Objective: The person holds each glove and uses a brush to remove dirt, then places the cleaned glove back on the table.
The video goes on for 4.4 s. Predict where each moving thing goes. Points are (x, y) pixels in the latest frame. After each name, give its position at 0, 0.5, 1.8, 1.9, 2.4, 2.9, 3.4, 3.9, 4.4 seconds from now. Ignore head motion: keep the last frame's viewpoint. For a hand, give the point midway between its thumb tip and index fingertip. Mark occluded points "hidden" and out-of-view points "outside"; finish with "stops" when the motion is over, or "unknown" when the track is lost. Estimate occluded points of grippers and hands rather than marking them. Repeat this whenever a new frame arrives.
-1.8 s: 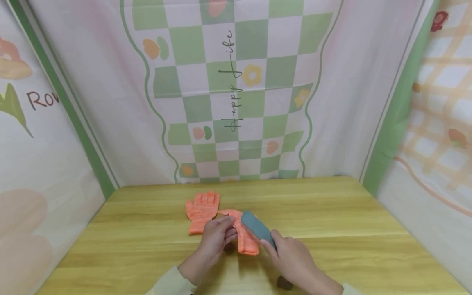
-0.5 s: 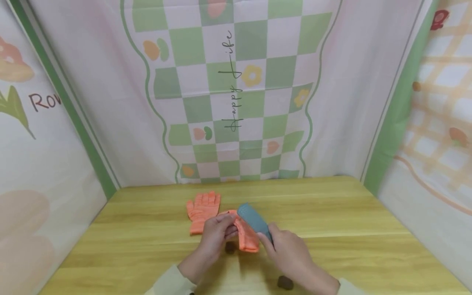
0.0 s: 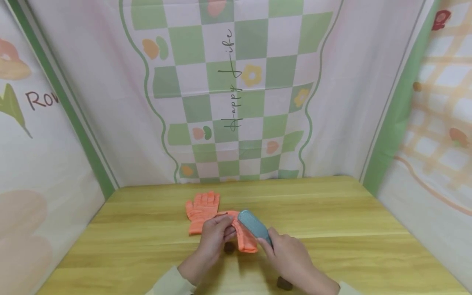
blue-handled scrub brush: (257, 229) (261, 231) (254, 226) (254, 226) (256, 228) (269, 228) (259, 223) (254, 228) (256, 230)
right hand: (272, 242) (277, 245) (268, 240) (268, 241) (271, 242) (283, 242) (272, 237) (268, 243) (271, 245)

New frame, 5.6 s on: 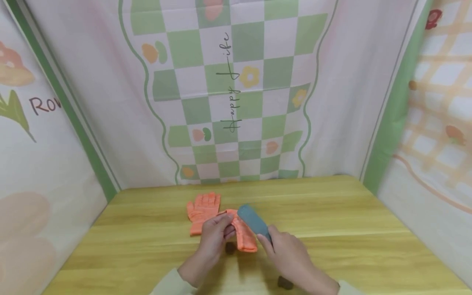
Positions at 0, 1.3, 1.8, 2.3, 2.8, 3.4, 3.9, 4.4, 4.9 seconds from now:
orange knit glove: (241, 229) (236, 223) (242, 227) (240, 228) (238, 226) (236, 221) (238, 223) (242, 229) (238, 228)
blue-handled scrub brush: (257, 225) (268, 230) (262, 221) (256, 227) (257, 227) (266, 230) (272, 219) (256, 224) (257, 228)
right hand: (272, 240) (284, 244) (277, 237) (272, 241) (273, 242) (280, 242) (285, 234) (271, 239) (272, 242)

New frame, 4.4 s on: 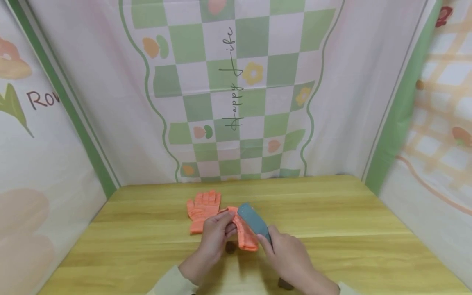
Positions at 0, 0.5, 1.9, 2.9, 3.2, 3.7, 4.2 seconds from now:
blue-handled scrub brush: (257, 224) (258, 228) (269, 223) (259, 233) (261, 235) (276, 227) (261, 223)
right hand: (272, 239) (273, 242) (285, 240) (276, 248) (278, 250) (290, 242) (276, 240)

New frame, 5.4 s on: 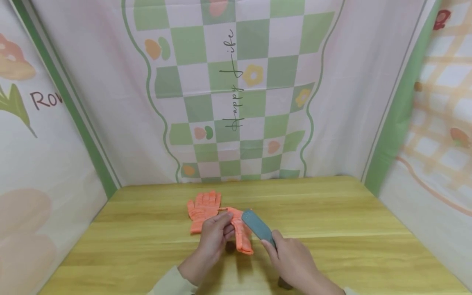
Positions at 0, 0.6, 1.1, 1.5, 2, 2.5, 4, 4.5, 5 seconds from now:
blue-handled scrub brush: (261, 229) (274, 225) (259, 224) (258, 227) (260, 228) (269, 233) (265, 234) (267, 224) (256, 227)
right hand: (276, 245) (288, 241) (275, 241) (273, 242) (275, 244) (283, 245) (279, 247) (282, 240) (271, 242)

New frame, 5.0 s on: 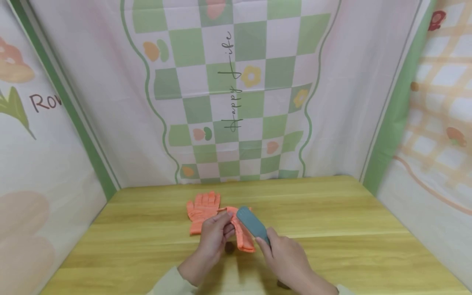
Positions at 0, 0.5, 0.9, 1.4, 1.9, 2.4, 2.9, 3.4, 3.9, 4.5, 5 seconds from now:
orange knit glove: (240, 229) (238, 225) (237, 221) (238, 223) (240, 229) (238, 227) (237, 221) (237, 223) (239, 228) (237, 226) (236, 220)
blue-handled scrub brush: (255, 227) (258, 228) (263, 231) (269, 223) (256, 227) (260, 231) (262, 233) (271, 226) (257, 227) (259, 229) (265, 234)
right hand: (270, 242) (274, 244) (278, 245) (283, 239) (272, 243) (275, 244) (278, 249) (283, 240) (272, 244) (274, 244) (281, 246)

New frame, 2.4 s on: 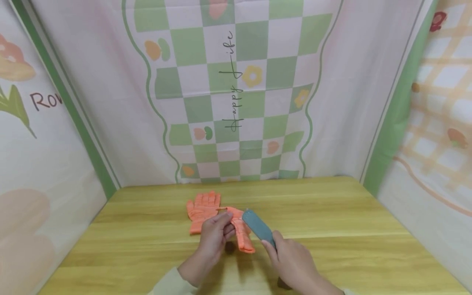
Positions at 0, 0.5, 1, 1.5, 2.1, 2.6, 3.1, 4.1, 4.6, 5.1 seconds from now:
orange knit glove: (239, 227) (237, 221) (238, 222) (240, 228) (238, 225) (236, 220) (237, 218) (240, 211) (244, 207) (247, 205)
blue-handled scrub brush: (261, 230) (262, 233) (271, 225) (257, 227) (260, 229) (266, 234) (272, 234) (288, 234) (294, 231) (292, 230)
left hand: (244, 214) (241, 212) (240, 212) (244, 215) (242, 213) (239, 209) (239, 207) (243, 200) (249, 193) (250, 192)
right hand: (276, 244) (278, 249) (284, 240) (273, 244) (275, 244) (281, 246) (287, 248) (303, 248) (309, 245) (307, 246)

